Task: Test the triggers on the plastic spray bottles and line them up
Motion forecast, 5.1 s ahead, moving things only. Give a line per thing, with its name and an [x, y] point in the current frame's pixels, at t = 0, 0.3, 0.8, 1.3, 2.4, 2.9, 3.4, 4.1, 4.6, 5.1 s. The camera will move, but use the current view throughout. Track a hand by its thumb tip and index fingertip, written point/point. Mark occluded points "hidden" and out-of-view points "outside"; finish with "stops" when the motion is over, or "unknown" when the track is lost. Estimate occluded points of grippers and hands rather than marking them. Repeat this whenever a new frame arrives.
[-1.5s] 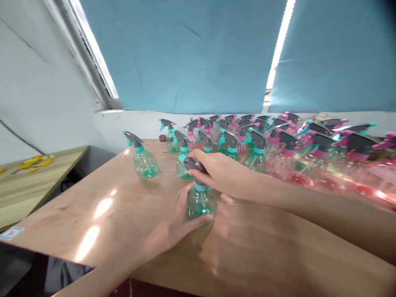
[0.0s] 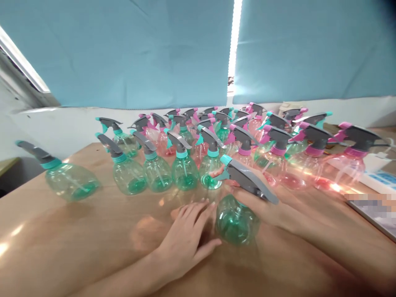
left hand: [219, 241]/[219, 207] [214, 240]/[216, 213] stops
right hand: [233, 191]/[231, 189] [229, 190]/[217, 177] [228, 187]/[216, 179] [225, 186]/[215, 178] [229, 191]/[221, 187] [230, 193]/[234, 200] [233, 191]/[220, 184] [234, 192]/[218, 172] [234, 192]/[218, 173] [232, 188]/[218, 180]

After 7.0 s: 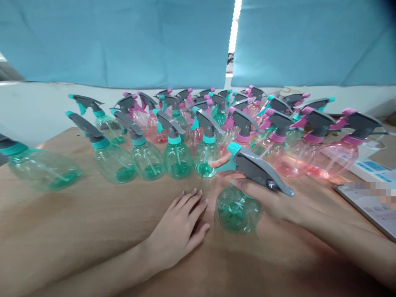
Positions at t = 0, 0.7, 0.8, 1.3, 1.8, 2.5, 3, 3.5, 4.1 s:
green spray bottle with grey and teal trigger: [241, 199] [240, 198] [240, 198] [240, 198] [239, 197] [239, 197] [239, 200] [231, 203] [233, 198]
right hand: [233, 181]/[219, 175] [230, 183]/[212, 170] [227, 184]/[212, 172] [224, 185]/[211, 174] [227, 183]/[206, 159] [232, 186]/[228, 193] [237, 190]/[246, 191] [225, 189]/[228, 196] [223, 185]/[205, 174]

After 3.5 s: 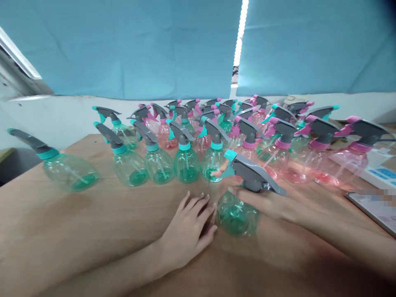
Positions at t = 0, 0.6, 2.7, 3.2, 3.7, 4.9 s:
right hand: [234, 191]/[236, 197] [231, 187]/[215, 176] [240, 189]/[241, 191] [243, 189]/[245, 194] [236, 187]/[213, 166] [235, 186]/[215, 161]

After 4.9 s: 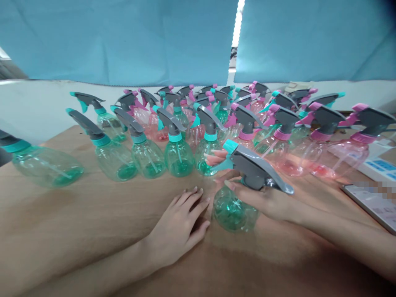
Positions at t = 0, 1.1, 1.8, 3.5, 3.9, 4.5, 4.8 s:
green spray bottle with grey and teal trigger: [239, 197] [239, 199] hidden [94, 258] [1, 257] [74, 181] [78, 164]
green spray bottle with grey and teal trigger: [113, 157] [113, 157] [113, 157] [113, 157] [113, 157] [113, 157] [112, 165]
left hand: [206, 221]/[211, 201] [206, 221]/[210, 202] [204, 220]/[210, 201] [117, 270]/[89, 227] unknown
right hand: [228, 183]/[206, 155] [230, 184]/[216, 185] unknown

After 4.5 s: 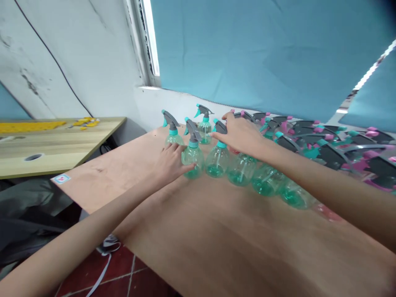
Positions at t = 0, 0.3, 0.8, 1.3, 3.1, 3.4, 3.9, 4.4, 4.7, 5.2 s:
green spray bottle with grey and teal trigger: [193, 158] [197, 145] stops
green spray bottle with grey and teal trigger: [218, 157] [217, 156] [216, 164] [232, 190] [387, 250] [390, 252] [392, 252] [387, 251] stops
left hand: [195, 163]/[187, 150] [196, 158]/[188, 147] [198, 156]/[190, 145] [239, 214]/[231, 175] [320, 268]/[312, 222] [318, 265]/[314, 227] [315, 261]/[313, 228] [316, 255]/[320, 227] stops
right hand: [214, 133]/[225, 120] [217, 131]/[222, 128] [216, 137]/[220, 132] [236, 160]/[236, 150] outside outside outside unknown

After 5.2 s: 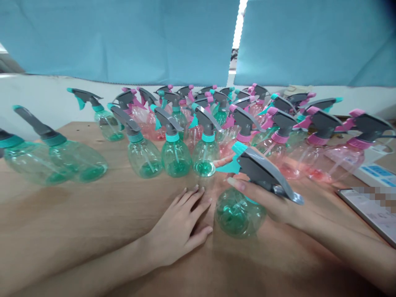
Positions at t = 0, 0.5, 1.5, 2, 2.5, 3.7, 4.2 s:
right hand: [229, 182]/[243, 199] [229, 182]/[232, 191] [232, 188]/[229, 196] [235, 186]/[235, 195] unknown

